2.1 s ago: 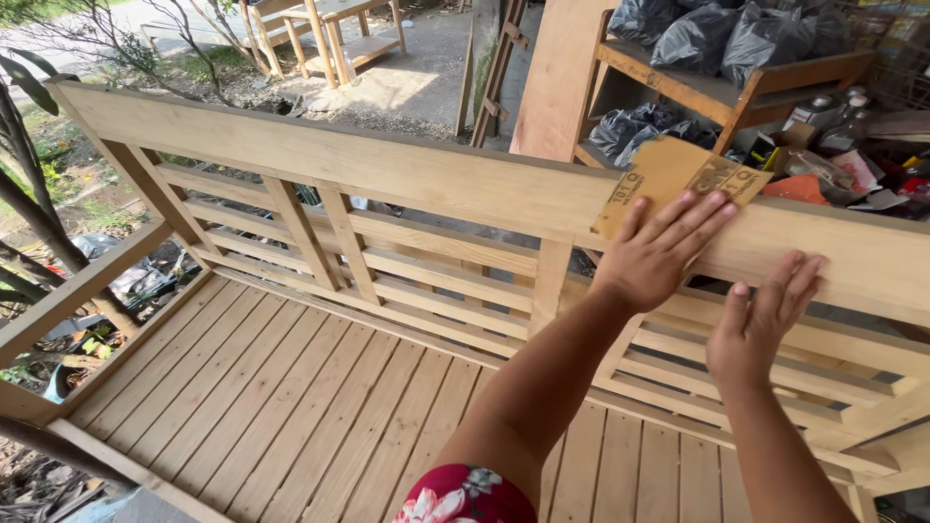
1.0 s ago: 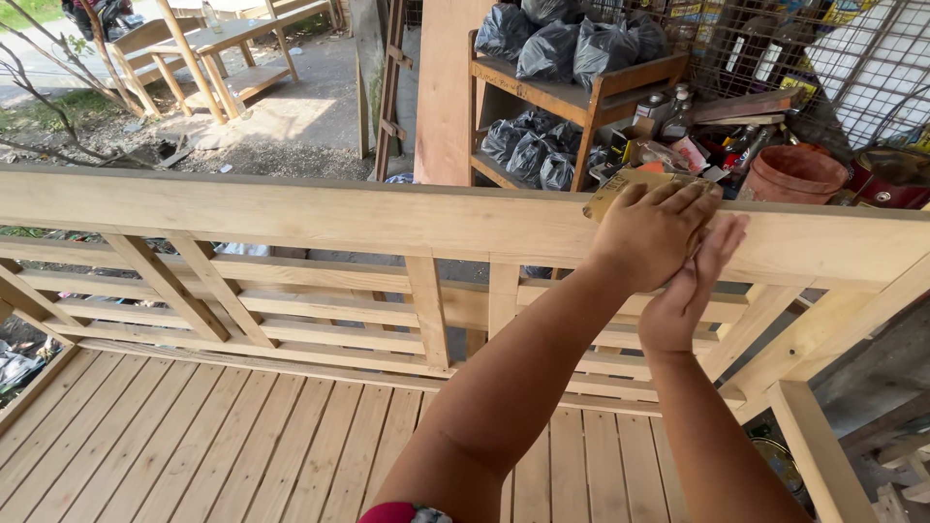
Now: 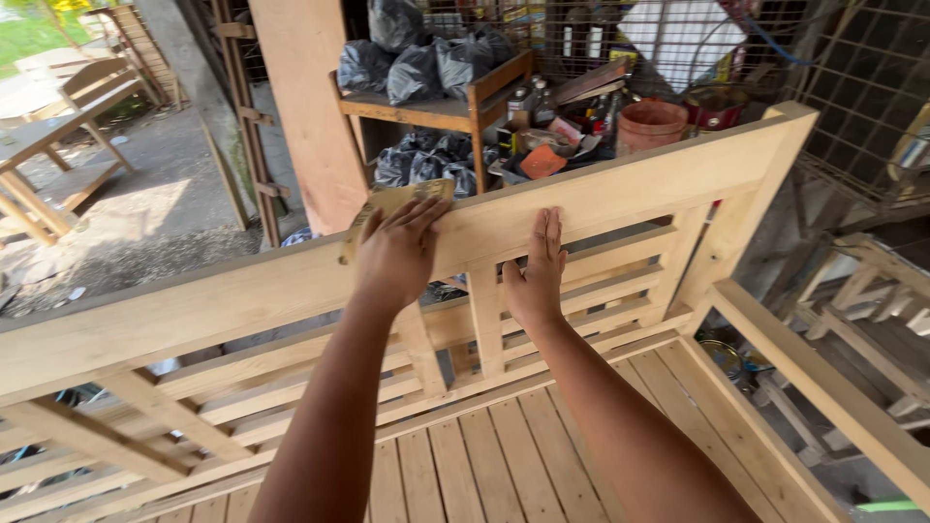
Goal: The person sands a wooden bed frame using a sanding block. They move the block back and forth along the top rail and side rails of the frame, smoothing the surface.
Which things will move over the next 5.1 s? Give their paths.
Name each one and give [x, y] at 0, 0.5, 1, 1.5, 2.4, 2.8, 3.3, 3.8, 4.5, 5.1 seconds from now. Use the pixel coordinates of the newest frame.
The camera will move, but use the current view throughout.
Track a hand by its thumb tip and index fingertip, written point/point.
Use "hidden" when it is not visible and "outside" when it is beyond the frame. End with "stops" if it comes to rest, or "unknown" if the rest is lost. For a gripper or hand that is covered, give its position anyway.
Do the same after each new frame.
tan and black sandpaper sheet: [395, 212] [644, 147] [693, 133] [488, 189] [279, 246] [260, 257] [242, 262] [120, 340] outside outside
left hand: [435, 221]/[444, 201] [677, 162]/[679, 144] [726, 159]/[728, 130] [528, 194]/[535, 176] [355, 233]/[373, 212] [330, 250]/[344, 225] [320, 262]/[328, 228] [220, 343]/[222, 306] outside outside
right hand: [510, 254]/[543, 201] [666, 221]/[700, 170] [678, 218]/[712, 172] [494, 257]/[529, 200] [396, 296]/[411, 230] [417, 314]/[430, 246] [395, 322]/[417, 255] [403, 395]/[430, 335] outside outside

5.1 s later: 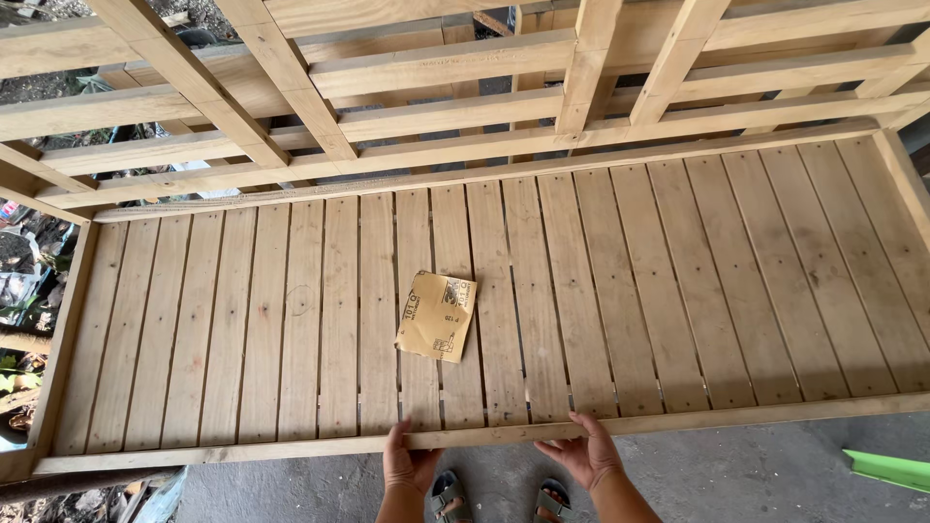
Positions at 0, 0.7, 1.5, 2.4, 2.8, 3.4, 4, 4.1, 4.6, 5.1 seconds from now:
tan and black sandpaper sheet: [436, 315] [436, 315] [436, 315] [436, 315] [448, 310] [482, 195] outside outside outside outside
left hand: [404, 408]/[416, 404] [413, 399]/[427, 395] [413, 401]/[425, 399] [468, 407]/[465, 447] [490, 379]/[469, 303] [495, 263]/[513, 217] outside outside outside outside
right hand: [566, 402]/[560, 408] [581, 394]/[562, 390] [585, 395]/[571, 388] [579, 375]/[569, 371] [559, 343]/[563, 346] [508, 174]/[486, 186] outside outside outside outside

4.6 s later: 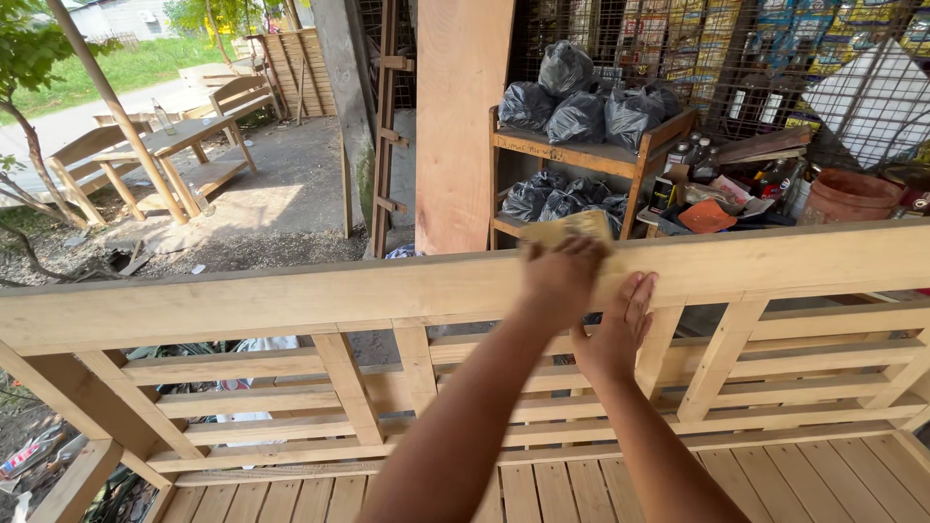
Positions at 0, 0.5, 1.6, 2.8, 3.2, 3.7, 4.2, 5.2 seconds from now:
tan and black sandpaper sheet: [567, 241] [399, 267] [692, 284] [687, 299] [646, 310] [659, 300] [615, 379] [632, 490]
left hand: [593, 264]/[602, 246] [427, 306]/[437, 253] [666, 326]/[708, 290] [662, 341]/[704, 307] [622, 345]/[662, 318] [631, 342]/[672, 313] [599, 406]/[633, 387] [627, 447]/[622, 447]
right hand: [570, 311]/[640, 268] [601, 324]/[685, 306] [713, 334]/[672, 310] [728, 347]/[668, 314] [731, 352]/[676, 329] [742, 361]/[675, 337] [743, 435]/[703, 423] [657, 499]/[642, 484]

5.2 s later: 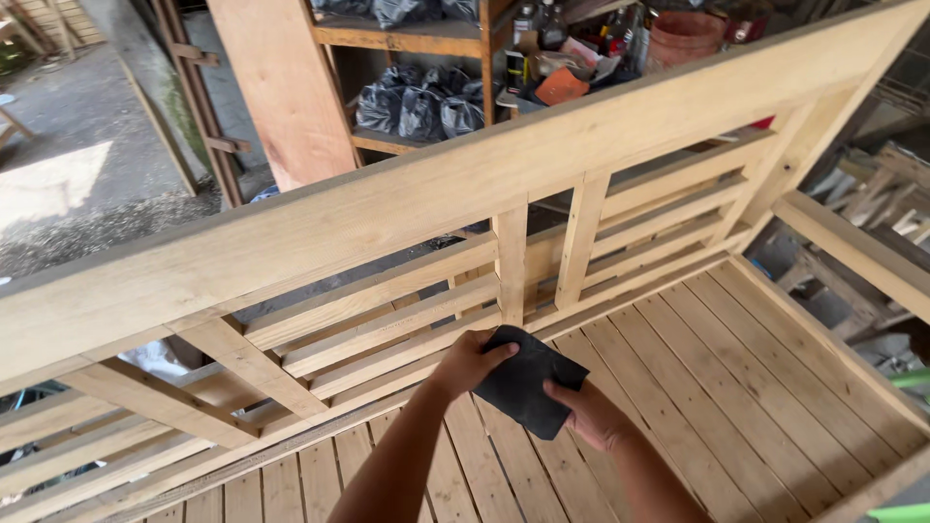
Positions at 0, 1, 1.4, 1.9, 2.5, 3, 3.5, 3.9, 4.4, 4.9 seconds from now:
tan and black sandpaper sheet: [526, 381] [524, 246] [520, 246] [513, 307] [511, 305] [525, 328] [516, 328] [517, 324] [536, 301] [530, 322]
left hand: [514, 345]/[511, 345] [498, 304]/[466, 285] [497, 304]/[466, 286] [494, 312]/[468, 285] [493, 316]/[467, 298] [494, 317]/[469, 299] [494, 318]/[469, 294] [494, 317]/[468, 294] [491, 319]/[463, 292] [491, 323]/[466, 305]
right hand: [548, 381]/[536, 370] [520, 260]/[519, 238] [516, 262]/[516, 233] [514, 316]/[519, 272] [509, 312]/[522, 280] [522, 324]/[516, 303] [513, 336]/[518, 301] [515, 336]/[516, 297] [552, 336]/[542, 299] [520, 352]/[515, 315]

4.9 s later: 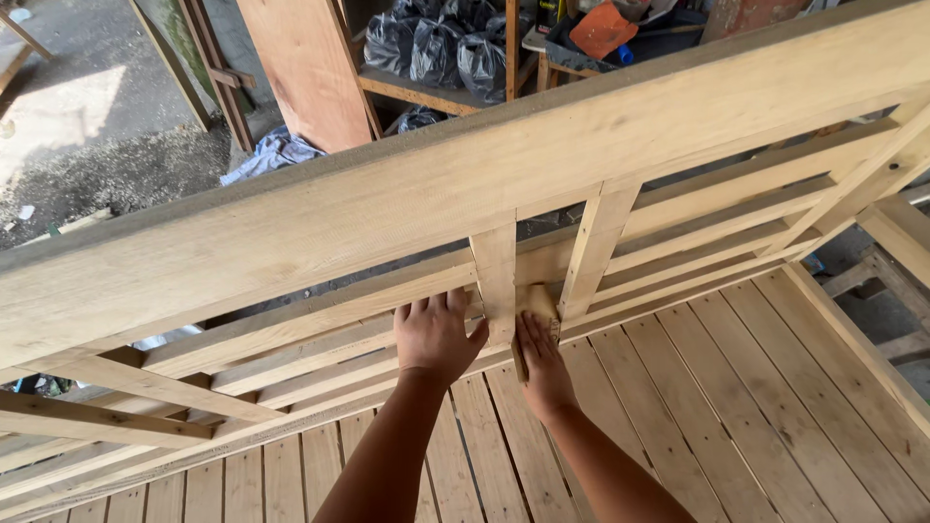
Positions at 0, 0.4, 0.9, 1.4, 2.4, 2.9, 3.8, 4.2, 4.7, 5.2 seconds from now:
tan and black sandpaper sheet: [533, 320] [534, 423] [519, 386] [516, 369] [560, 408] [573, 352] [501, 380] [478, 371] [476, 353] [468, 366]
left hand: [484, 324]/[457, 299] [516, 387]/[501, 325] [550, 400]/[547, 360] [565, 366]/[543, 320] [547, 387]/[550, 387] [553, 339]/[555, 318] [483, 369]/[477, 352] [457, 355]/[454, 344] [444, 343]/[444, 331] [398, 373]/[387, 333]
right hand: [519, 351]/[516, 311] [540, 429]/[535, 419] [601, 370]/[556, 356] [567, 340]/[550, 336] [574, 388]/[558, 391] [581, 337]/[570, 330] [505, 356]/[498, 348] [490, 348]/[484, 341] [488, 333]/[482, 330] [481, 339]/[468, 335]

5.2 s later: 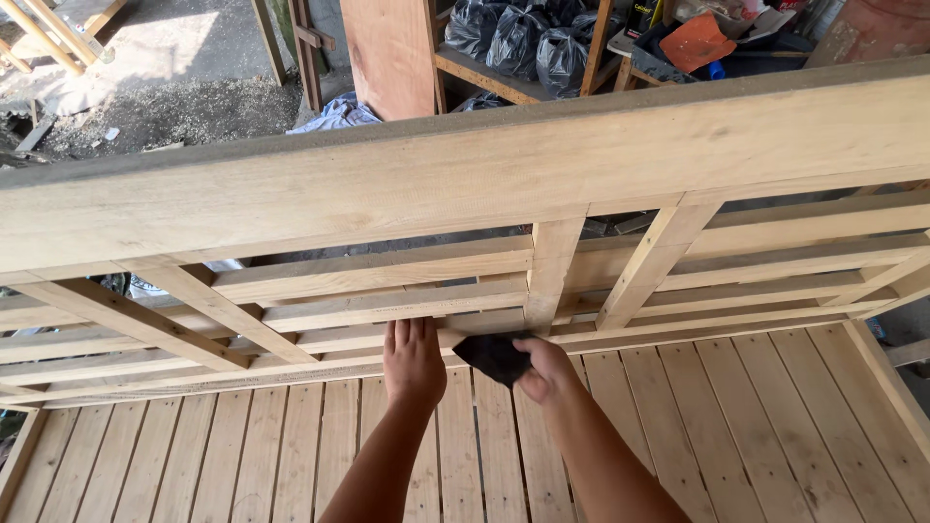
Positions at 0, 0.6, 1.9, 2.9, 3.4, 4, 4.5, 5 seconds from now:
tan and black sandpaper sheet: [494, 356] [498, 357] [526, 346] [565, 293] [576, 302] [571, 297] [560, 279] [563, 290]
left hand: [428, 348]/[424, 307] [438, 332]/[443, 313] [444, 334]/[447, 324] [449, 339]/[453, 328] [451, 339]/[454, 324] [473, 353]/[473, 319] [479, 325]/[460, 275] [476, 322]/[459, 273]
right hand: [512, 333]/[500, 326] [512, 336]/[512, 326] [520, 338]/[560, 316] [542, 315]/[543, 286] [557, 318]/[545, 290] [553, 311]/[541, 285] [544, 306]/[532, 279] [551, 306]/[531, 278]

